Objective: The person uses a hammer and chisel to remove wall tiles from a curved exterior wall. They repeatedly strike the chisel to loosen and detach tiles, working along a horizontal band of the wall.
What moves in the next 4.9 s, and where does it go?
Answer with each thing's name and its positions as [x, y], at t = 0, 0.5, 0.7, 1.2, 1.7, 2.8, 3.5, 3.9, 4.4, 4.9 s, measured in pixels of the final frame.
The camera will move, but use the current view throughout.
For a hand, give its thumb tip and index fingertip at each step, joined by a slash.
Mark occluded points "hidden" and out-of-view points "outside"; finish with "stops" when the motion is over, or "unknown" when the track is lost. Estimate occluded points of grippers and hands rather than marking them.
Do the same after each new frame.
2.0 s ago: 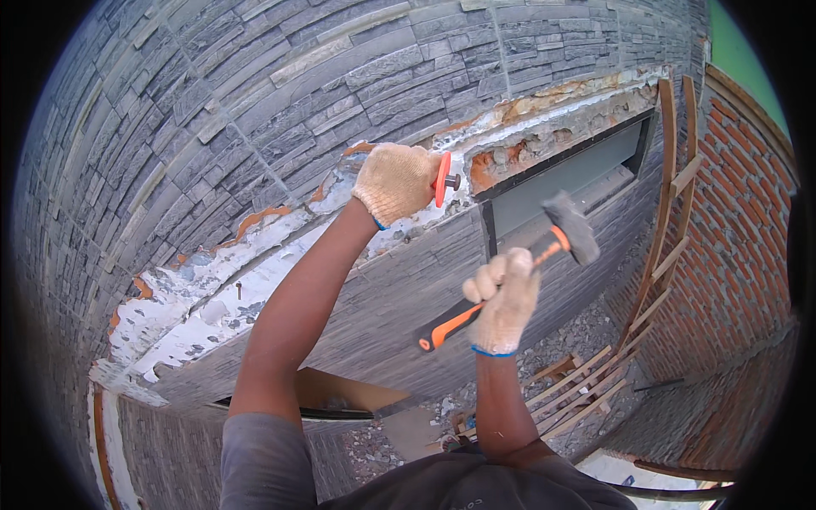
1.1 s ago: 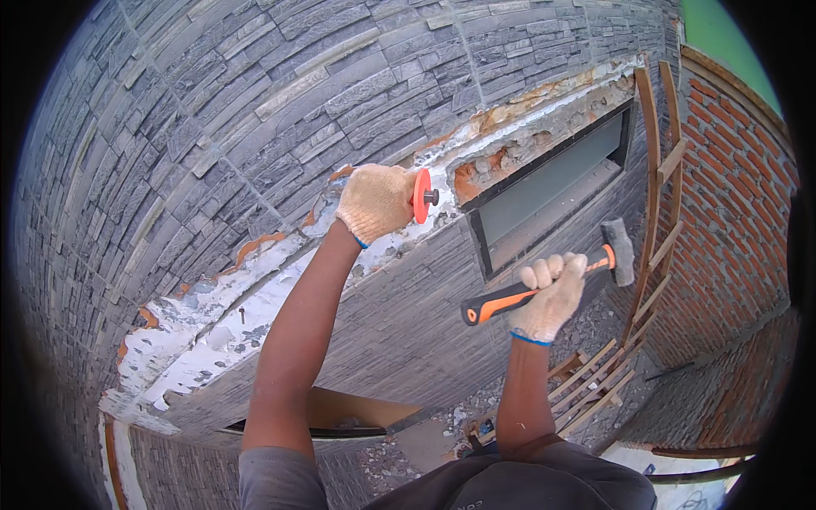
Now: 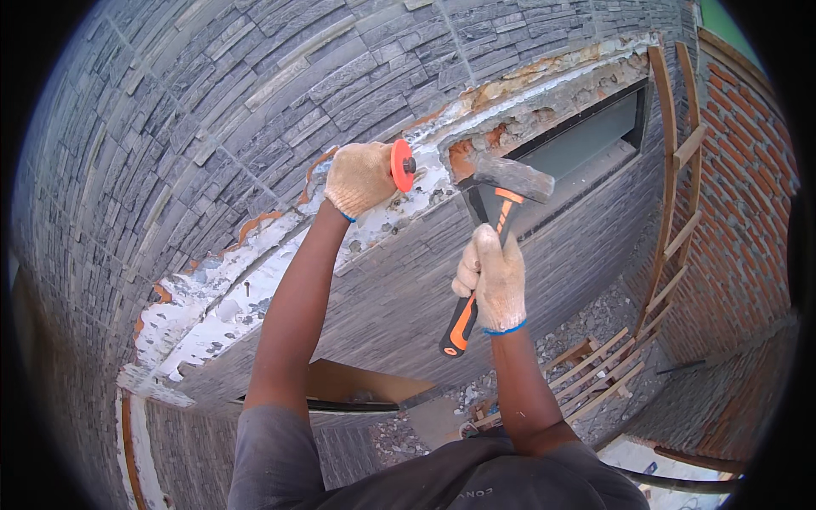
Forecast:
hammer with orange and black handle: [498, 232] [531, 231] [613, 252] [643, 292] [519, 266] [421, 284] [573, 299] [537, 292] [479, 277] [596, 302]
chisel with orange grip and hand guard: [394, 167] [393, 180] [409, 184] [405, 198] [403, 199] [373, 191] [373, 196] [379, 199] [381, 211] [398, 202]
left hand: [407, 168]/[394, 165] [402, 182]/[395, 174] [416, 182]/[406, 180] [414, 200]/[404, 195] [406, 202]/[400, 196] [387, 198]/[382, 190] [383, 202]/[374, 197] [389, 206]/[380, 198] [388, 213]/[383, 207] [395, 206]/[392, 200]
right hand: [487, 234]/[487, 250] [517, 231]/[515, 255] [605, 238]/[600, 255] [646, 275]/[633, 292] [507, 260]/[502, 281] [406, 283]/[407, 292] [567, 284]/[543, 302] [547, 294]/[518, 303] [477, 275]/[463, 299] [606, 291]/[586, 296]

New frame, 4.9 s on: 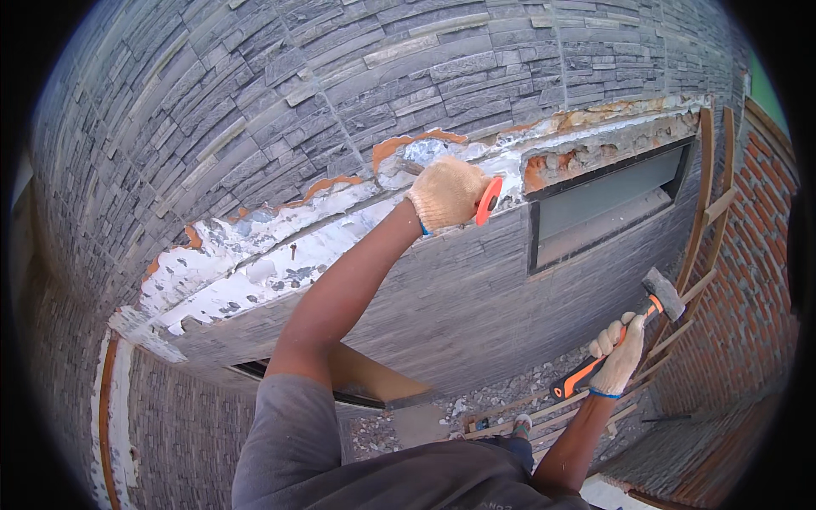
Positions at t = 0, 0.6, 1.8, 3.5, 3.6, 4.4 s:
hammer with orange and black handle: [634, 325] [562, 364] [511, 395] hidden hidden [580, 404]
chisel with orange grip and hand guard: [478, 198] [494, 349] [507, 405] [411, 252] [409, 254] [381, 239]
left hand: [474, 201]/[473, 195] [498, 354]/[501, 342] [499, 423]/[491, 406] [391, 241]/[421, 237] [389, 243]/[420, 239] [356, 225]/[394, 224]
right hand: [644, 316]/[626, 319] [551, 362]/[552, 361] [503, 407]/[506, 406] [575, 425]/[585, 426] [576, 426]/[586, 428] [574, 412]/[584, 409]

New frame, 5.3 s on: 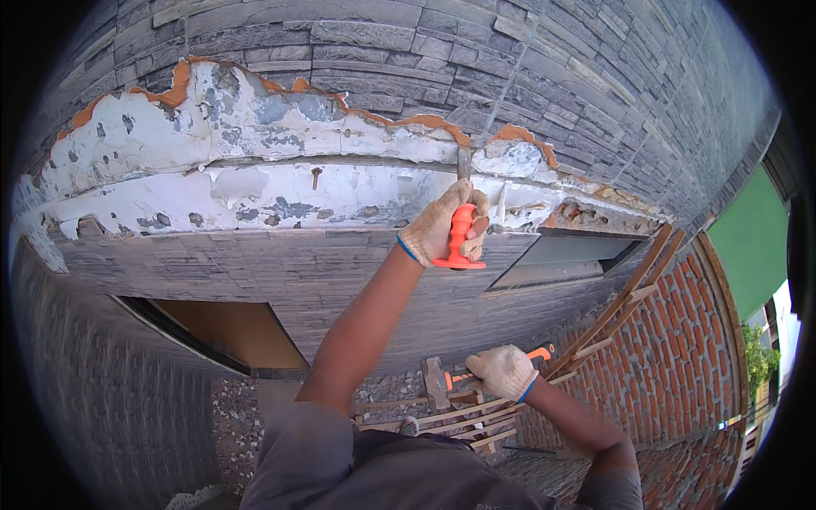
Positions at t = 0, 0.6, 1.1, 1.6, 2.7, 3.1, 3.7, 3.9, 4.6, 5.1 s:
hammer with orange and black handle: [472, 375] [468, 372] [459, 370] [459, 394] [478, 292] [458, 361] [480, 275] [467, 360] [477, 408] [481, 378]
chisel with orange grip and hand guard: [462, 217] [462, 213] [460, 218] [458, 215] [459, 210] [459, 209] [463, 189] [483, 186] [424, 362] [440, 212]
left hand: [462, 181]/[479, 215] [472, 187]/[479, 215] [467, 181]/[478, 212] [468, 181]/[475, 209] [467, 171]/[476, 203] [470, 171]/[477, 199] [476, 158]/[480, 187] [499, 167]/[497, 181] [423, 359]/[432, 354] [448, 191]/[452, 203]
right hand: [474, 384]/[480, 371] [469, 380]/[473, 368] [460, 371]/[464, 359] [458, 392]/[457, 385] [475, 301]/[483, 296] [464, 350]/[465, 345] [474, 311]/[479, 306] [470, 360]/[472, 354] [469, 414]/[478, 412] [480, 382]/[491, 377]

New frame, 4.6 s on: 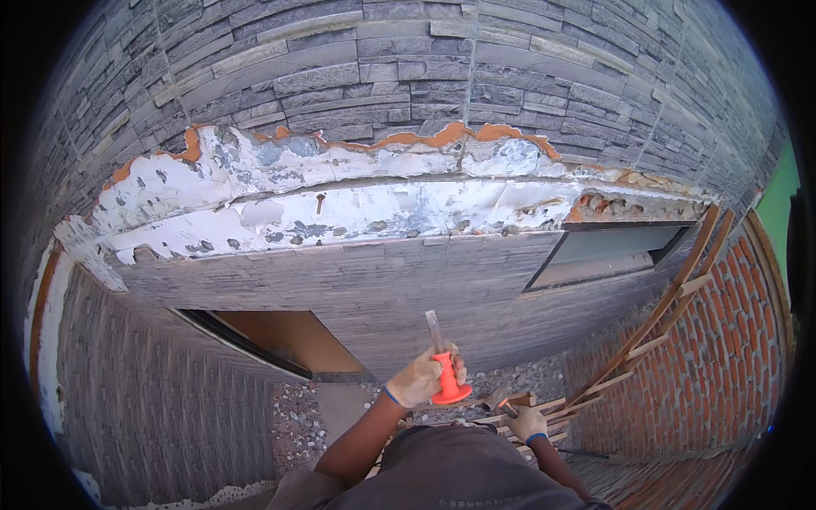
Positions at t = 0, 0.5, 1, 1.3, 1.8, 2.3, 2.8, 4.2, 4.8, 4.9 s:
hammer with orange and black handle: [513, 412] [509, 382] [496, 362] [476, 334] [486, 288] [488, 300] [492, 335] [492, 345] [475, 362] [472, 353]
chisel with orange grip and hand guard: [442, 365] [432, 222] [443, 216] [438, 218] [435, 213] stops
left hand: [441, 362]/[452, 357] [434, 202]/[446, 212] [460, 194]/[460, 205] [455, 198]/[455, 210] [450, 195]/[451, 207] stops
right hand: [503, 417]/[515, 416] [507, 386]/[518, 381] [496, 367]/[504, 360] [484, 326]/[488, 319] [484, 306]/[489, 299] [491, 310]/[496, 303] [497, 335]/[501, 329] [492, 349]/[495, 342] [481, 355]/[483, 350] [479, 340]/[480, 334]

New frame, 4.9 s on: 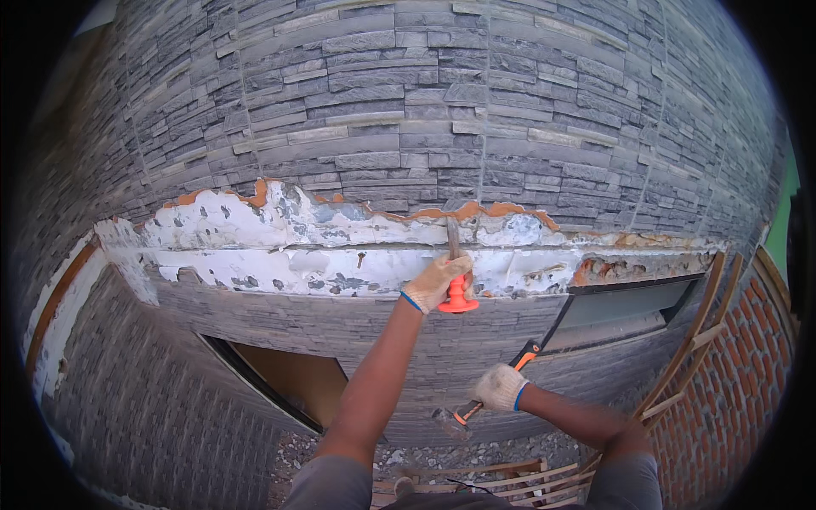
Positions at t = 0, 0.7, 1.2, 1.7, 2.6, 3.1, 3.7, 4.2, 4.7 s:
hammer with orange and black handle: [481, 403] outside outside [529, 496] [522, 504] [518, 508] [511, 460] [485, 430] [481, 428]
chisel with orange grip and hand guard: [456, 273] [421, 389] [434, 475] [396, 495] [552, 463] [497, 470] [476, 456] [460, 441] [435, 410]
left hand: [471, 262]/[468, 270] [432, 376]/[425, 385] [439, 486]/[446, 476] [399, 504]/[405, 498] [556, 501]/[584, 481] [502, 483]/[504, 469] [482, 471]/[484, 455] [457, 441]/[466, 442] [434, 389]/[448, 396]
right hand: [487, 392]/[489, 387] outside outside [526, 500]/[527, 501] outside outside [501, 462]/[501, 464] [469, 440]/[472, 439] [467, 431]/[470, 421]

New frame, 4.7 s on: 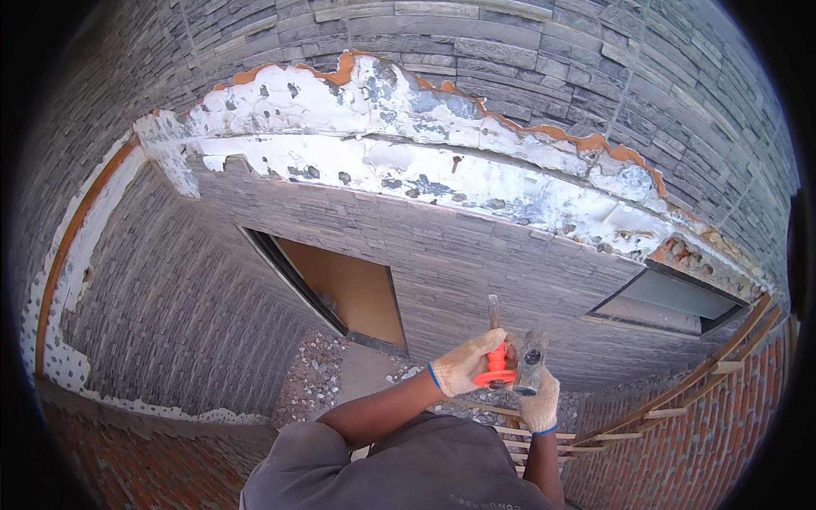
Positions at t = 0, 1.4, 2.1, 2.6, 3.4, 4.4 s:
hammer with orange and black handle: [530, 380] [554, 432] [592, 359] [584, 339] [565, 320] [578, 346]
chisel with orange grip and hand guard: [496, 351] [578, 209] [574, 199] stops
left hand: [502, 327]/[512, 338] [592, 177]/[585, 195] [585, 164]/[580, 189] [585, 165]/[578, 190] stops
right hand: [516, 380]/[522, 369] [567, 429]/[557, 423] [611, 366]/[597, 350] [594, 328]/[581, 321] [571, 316]/[560, 317] [579, 325]/[571, 322]

